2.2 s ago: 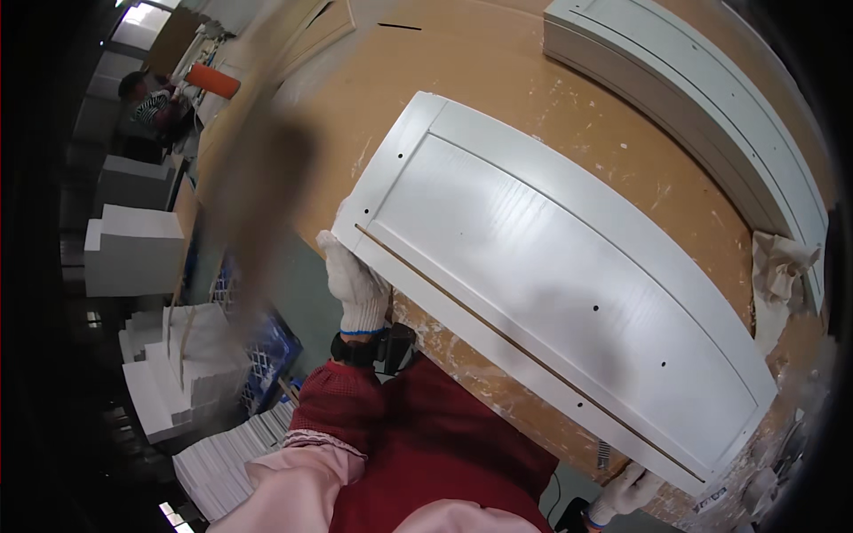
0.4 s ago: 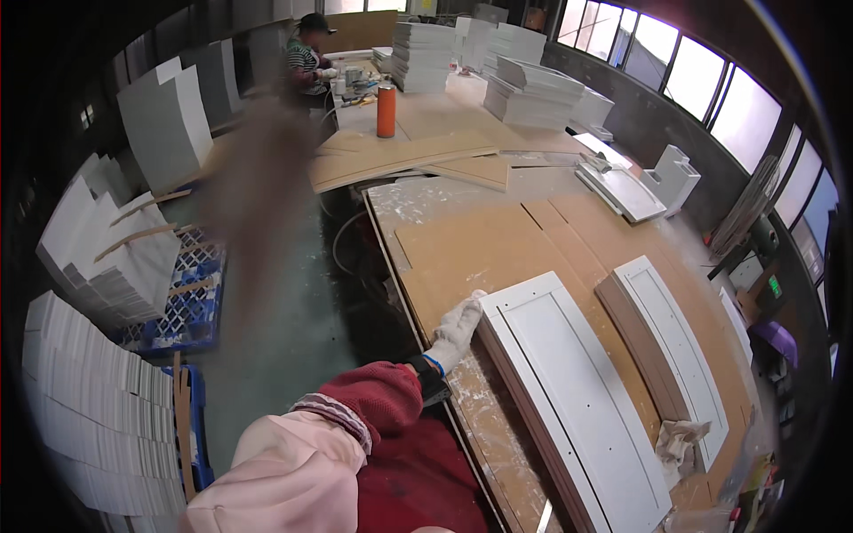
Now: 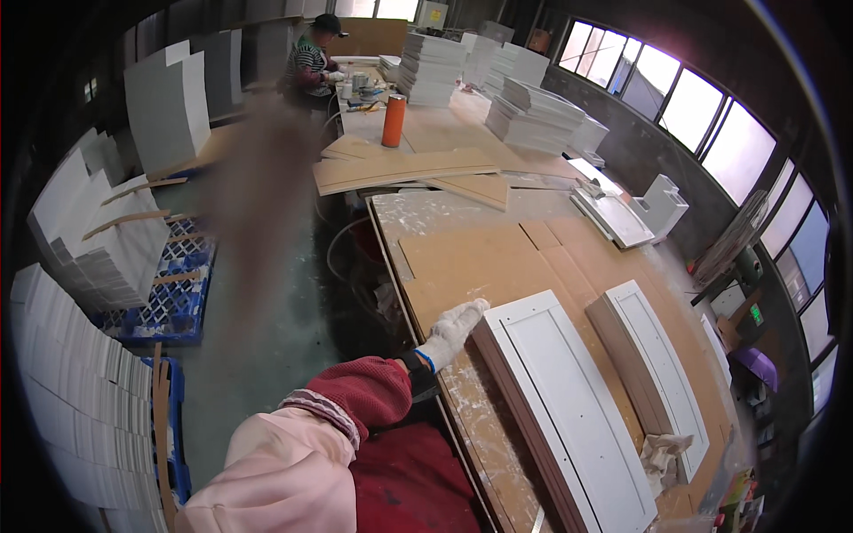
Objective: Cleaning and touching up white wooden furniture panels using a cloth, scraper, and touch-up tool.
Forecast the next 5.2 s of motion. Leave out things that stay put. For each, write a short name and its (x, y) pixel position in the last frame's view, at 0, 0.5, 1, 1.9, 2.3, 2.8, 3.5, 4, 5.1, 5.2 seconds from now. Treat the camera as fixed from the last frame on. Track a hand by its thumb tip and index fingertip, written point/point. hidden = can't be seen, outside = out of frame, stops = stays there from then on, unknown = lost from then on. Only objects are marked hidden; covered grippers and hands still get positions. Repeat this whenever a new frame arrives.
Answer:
white wooden panel: (576, 406) (576, 406) (556, 407) (511, 401) (532, 411) (571, 459) (559, 475) (560, 473) (565, 457) (565, 457)
left hand: (478, 308)/(483, 305) (496, 319)/(492, 311) (482, 317)/(487, 312) (488, 312)/(475, 318) (477, 313)/(469, 314) (435, 298)/(435, 293) (401, 296)/(416, 282) (411, 279)/(416, 274) (435, 307)/(430, 281) (465, 382)/(471, 355)

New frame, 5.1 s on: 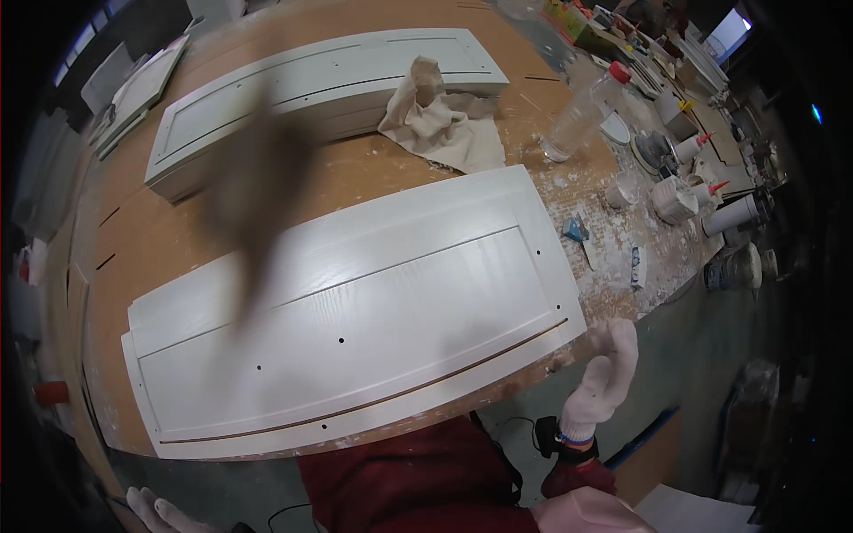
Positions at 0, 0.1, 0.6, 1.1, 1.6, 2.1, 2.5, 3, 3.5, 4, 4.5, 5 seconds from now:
white knit glove with blue cuff: (602, 380) (570, 408) (343, 514) outside outside outside outside outside outside outside outside outside
left hand: (156, 505)/(138, 488) (209, 514)/(185, 479) (252, 506)/(256, 484) unknown
right hand: (592, 362)/(614, 325) (553, 401)/(556, 356) outside/(245, 493) unknown

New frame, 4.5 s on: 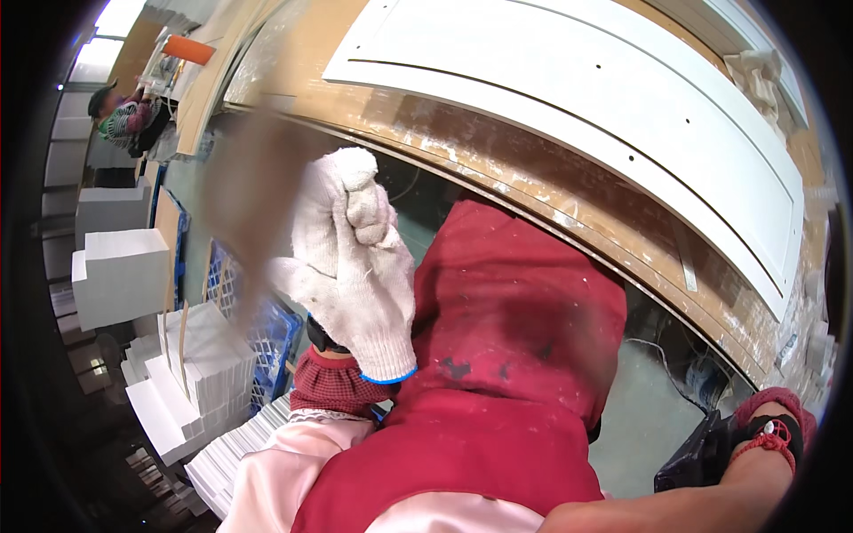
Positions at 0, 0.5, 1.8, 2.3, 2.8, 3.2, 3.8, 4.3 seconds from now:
left hand: (299, 198)/(344, 160) (294, 197)/(339, 165) (304, 195)/(348, 164) (309, 193)/(345, 177) (305, 196)/(340, 173) (291, 202)/(342, 174) (286, 204)/(330, 177) (296, 180)/(347, 177)

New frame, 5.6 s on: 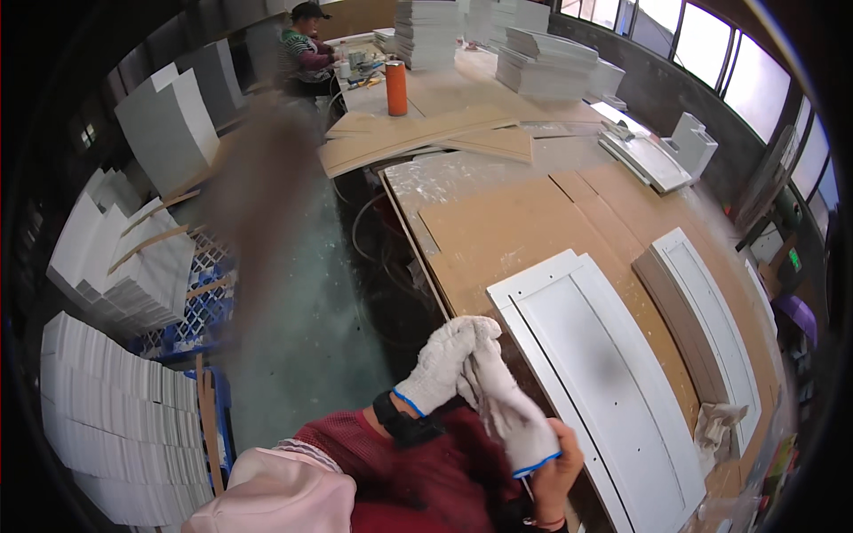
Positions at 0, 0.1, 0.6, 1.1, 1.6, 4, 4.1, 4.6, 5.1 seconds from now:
white knit glove with blue cuff: (512, 406) (526, 404) (591, 434) (511, 443) (489, 433) (470, 473) (468, 468) (463, 474) (469, 467)
left hand: (474, 324)/(489, 329) (480, 324)/(494, 325) (576, 343)/(582, 348) (483, 365)/(494, 372) (467, 371)/(474, 374) (468, 466)/(474, 449) (473, 465)/(474, 449) (469, 468)/(463, 458) (453, 462)/(464, 458)
right hand: (534, 439)/(536, 421) (565, 436)/(565, 419) (624, 457)/(619, 449) (542, 468)/(537, 460) (513, 467)/(512, 457) (603, 432)/(576, 377) (573, 427)/(549, 380) (484, 483)/(499, 459) (495, 471)/(504, 452)

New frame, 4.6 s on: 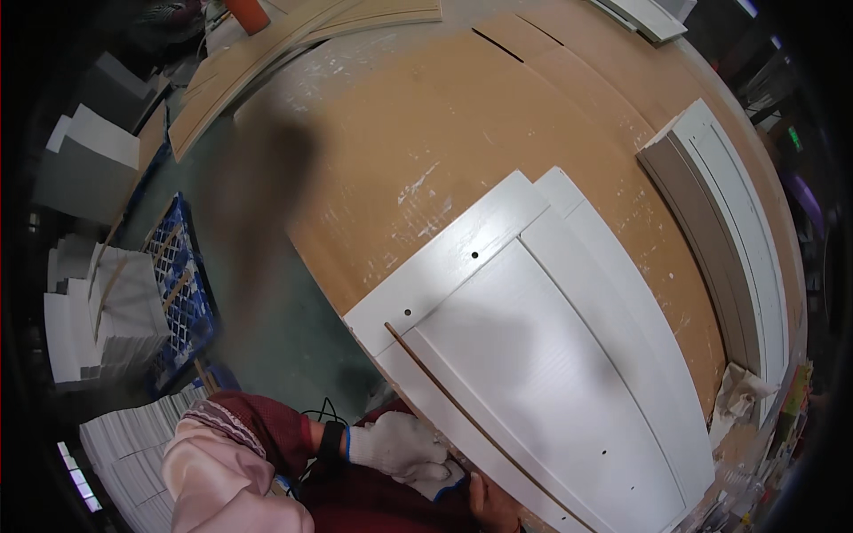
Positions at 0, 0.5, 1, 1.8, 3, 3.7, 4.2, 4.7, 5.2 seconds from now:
metal scraper blade: (571, 519) (571, 519) (571, 519) (571, 519) (571, 519) (571, 519) (587, 523) (605, 526) (624, 528)
white knit glove with blue cuff: (433, 476) (437, 471) (442, 465) (438, 530) outside outside outside outside outside
left hand: (438, 469)/(432, 455) (419, 464)/(433, 455) (435, 454)/(445, 450) outside/(485, 520) outside outside (464, 503)/(498, 514) (480, 435)/(519, 399) (462, 409)/(503, 409)
right hand: (460, 479)/(471, 456) (466, 476)/(474, 455) (472, 463)/(479, 444) (454, 532)/(456, 532) outside/(487, 531) outside/(475, 513) (558, 497)/(563, 504) (545, 513)/(549, 514) outside/(635, 525)

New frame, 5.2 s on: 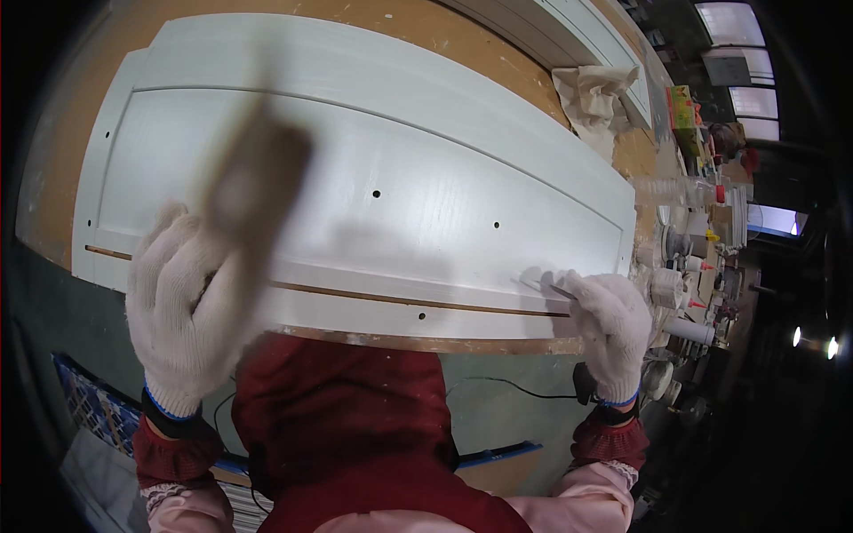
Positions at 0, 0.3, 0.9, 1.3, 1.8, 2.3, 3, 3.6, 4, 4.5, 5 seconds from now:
white wooden panel: (393, 213) (393, 213) (393, 213) (393, 213) (373, 217) (375, 234) (350, 296) (343, 291) (387, 226) (413, 217) (420, 193)
metal scraper blade: (565, 293) (508, 297) (471, 221) (447, 201) (641, 301) (637, 293) (641, 344) (662, 367) (632, 327) (638, 308) (659, 285)
white knit glove with blue cuff: (610, 330) (583, 309) (557, 249) (548, 232) (651, 344) (629, 348) (598, 391) (613, 409) (599, 373) (612, 366) (641, 337)
left hand: (221, 281)/(230, 246) (269, 317)/(234, 246) (275, 305)/(248, 257) (222, 315)/(182, 277) (80, 244)/(94, 212) (92, 247)/(104, 216) (83, 346)/(78, 310) (47, 362)/(45, 318) (55, 247)/(75, 211) (69, 182)/(90, 169) (73, 182)/(65, 176)
right hand: (574, 311)/(571, 280) (537, 309)/(520, 277) (504, 245)/(486, 211) (496, 236)/(464, 195) (641, 297)/(635, 293) (629, 304)/(623, 313) (619, 355)/(617, 343) (651, 380)/(650, 362) (612, 333)/(602, 335) (626, 317)/(620, 315) (650, 285)/(646, 278)

